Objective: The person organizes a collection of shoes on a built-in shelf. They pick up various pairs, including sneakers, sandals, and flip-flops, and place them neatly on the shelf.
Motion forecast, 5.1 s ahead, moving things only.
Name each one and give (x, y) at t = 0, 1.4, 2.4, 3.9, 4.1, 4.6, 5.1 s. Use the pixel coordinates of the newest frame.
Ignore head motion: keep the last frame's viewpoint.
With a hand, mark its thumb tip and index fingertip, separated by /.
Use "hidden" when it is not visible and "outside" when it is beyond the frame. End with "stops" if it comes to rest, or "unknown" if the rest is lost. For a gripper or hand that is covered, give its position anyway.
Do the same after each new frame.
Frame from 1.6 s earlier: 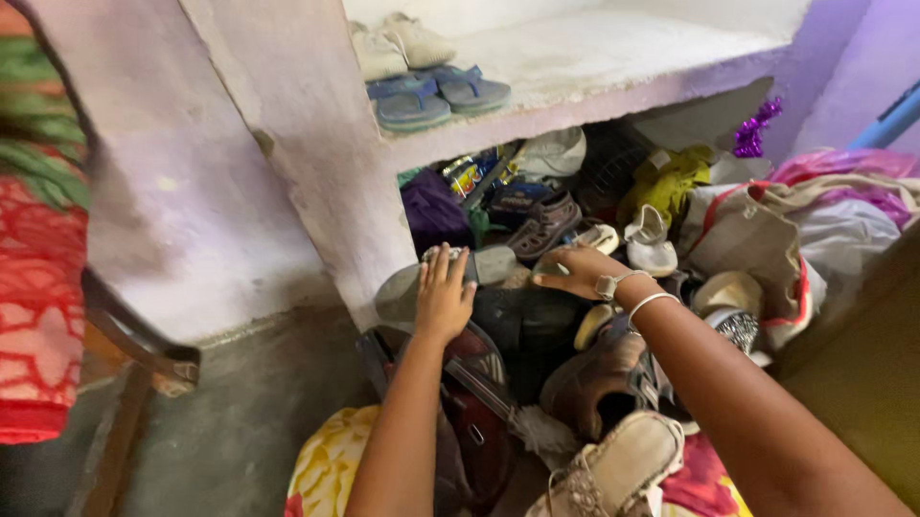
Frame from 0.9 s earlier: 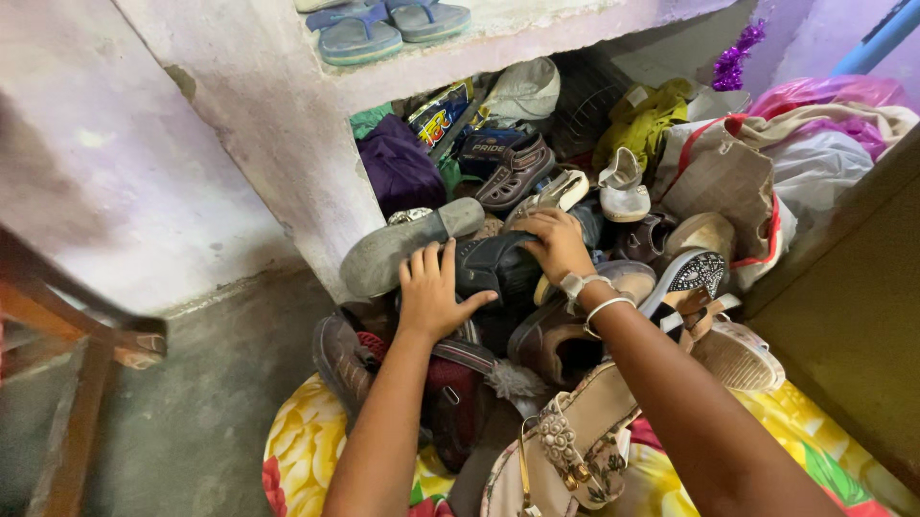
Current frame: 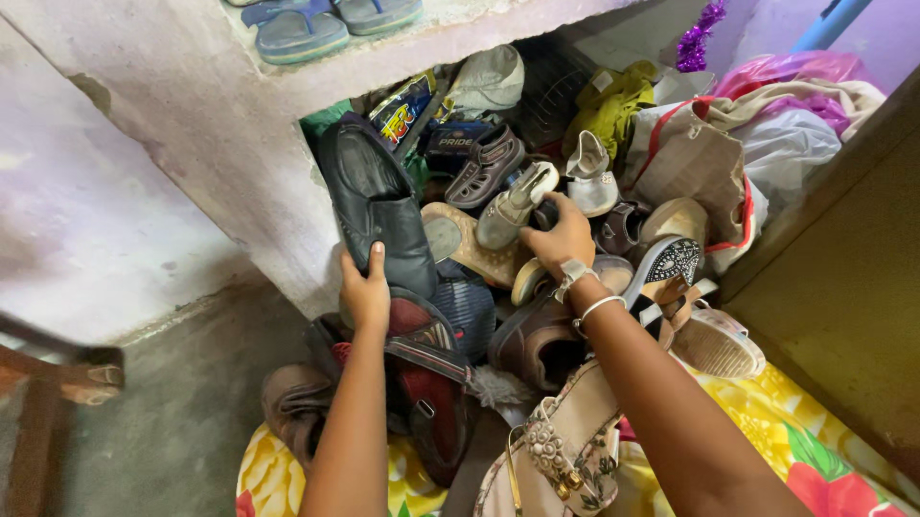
black slip-on shoe: (377, 208) (449, 199) (451, 208) outside outside outside outside
black slip-on shoe: (543, 217) (543, 195) (554, 192) outside outside outside outside
left hand: (377, 245)/(359, 245) (446, 258)/(406, 233) (432, 228)/(428, 219) outside outside outside outside
right hand: (532, 234)/(548, 204) (525, 191)/(568, 221) (557, 212)/(547, 203) outside outside outside outside

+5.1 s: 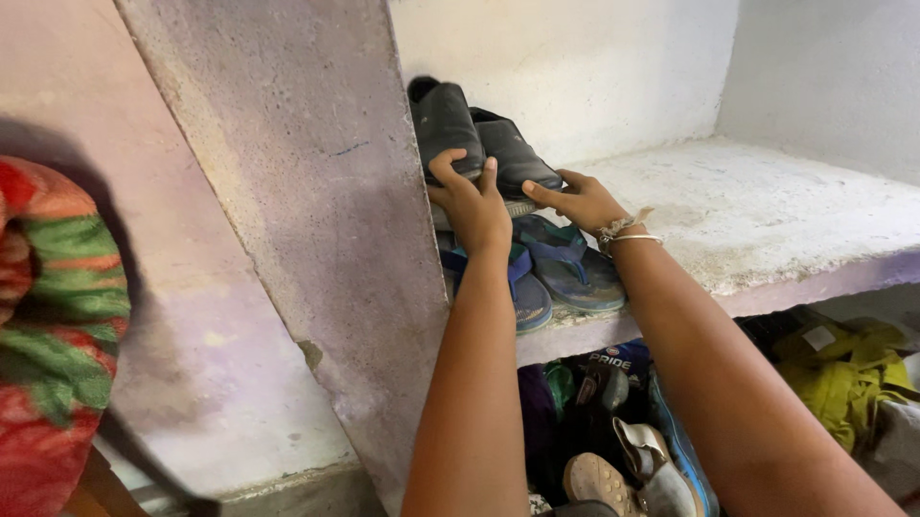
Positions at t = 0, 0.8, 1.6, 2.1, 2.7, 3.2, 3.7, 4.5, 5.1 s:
black slip-on shoe: (443, 126) (445, 148) (463, 170) stops
left hand: (493, 163)/(458, 154) (493, 201)/(443, 188) (673, 300)/(677, 294) outside/(609, 496) outside outside outside outside/(531, 501) outside
right hand: (529, 188)/(542, 189) (522, 198)/(556, 168) (739, 300)/(737, 294) outside/(739, 507) outside/(741, 492) outside/(712, 481) outside outside (816, 515)/(777, 504)

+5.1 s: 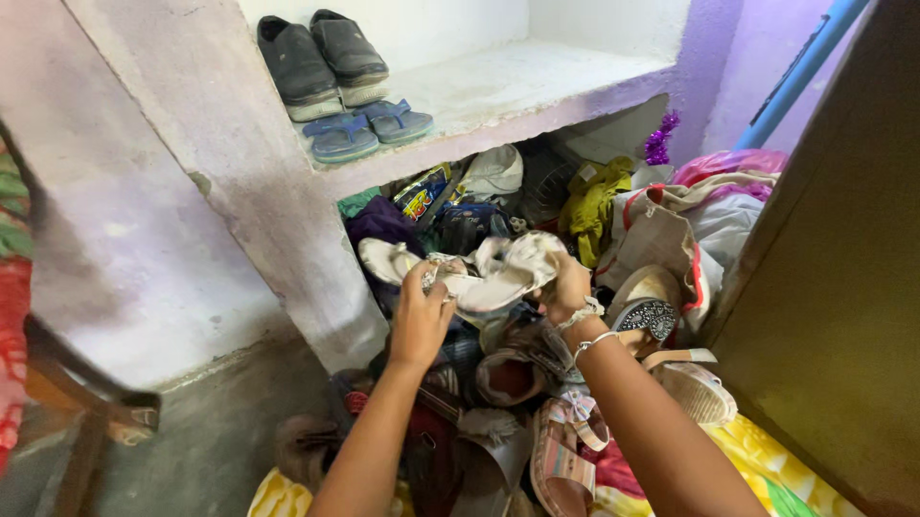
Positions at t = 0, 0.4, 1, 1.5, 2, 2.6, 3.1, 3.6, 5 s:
cream beaded sandal: (510, 276) (519, 270) (537, 275) (520, 282) (521, 305) (480, 341) (475, 344) (478, 332) (475, 300)
cream beaded sandal: (410, 267) (462, 293) (448, 287) (448, 285) (469, 308) (435, 322) (421, 314) (469, 283) (503, 261)
left hand: (464, 302)/(446, 293) (444, 300)/(427, 290) (456, 304)/(439, 307) (456, 310)/(436, 310) (488, 331)/(462, 289) (442, 350)/(451, 286) (431, 349)/(445, 295) (456, 340)/(424, 327) (511, 325)/(484, 301)
right hand: (553, 252)/(539, 257) (556, 278)/(554, 272) (580, 247)/(566, 245) (541, 265)/(531, 270) (543, 289)/(528, 289) (544, 264)/(529, 258) (513, 299)/(520, 297) (541, 290)/(538, 297) (541, 292)/(536, 285)

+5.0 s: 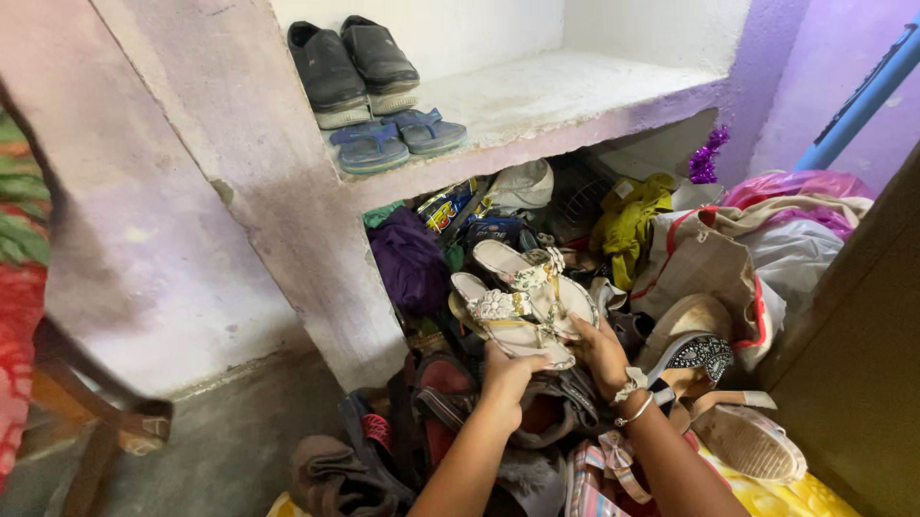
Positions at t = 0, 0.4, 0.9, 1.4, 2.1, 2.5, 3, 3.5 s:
cream beaded sandal: (506, 323) (534, 298) (403, 130) (367, 146) (349, 119) (356, 127) (354, 142) hidden
cream beaded sandal: (538, 283) (580, 280) (482, 87) (422, 113) (412, 105) (412, 110) hidden hidden
left hand: (544, 353)/(514, 324) (568, 359)/(520, 299) (415, 155)/(417, 139) (399, 190)/(362, 163) (411, 136)/(392, 128) (412, 151)/(404, 146) (492, 311)/(453, 286) (493, 314)/(444, 293)
right hand: (577, 318)/(570, 309) (599, 324)/(597, 308) (510, 131)/(490, 127) (460, 148)/(495, 106) (421, 140)/(421, 132) (416, 168)/(415, 130) (515, 322)/(526, 274) (496, 343)/(502, 300)

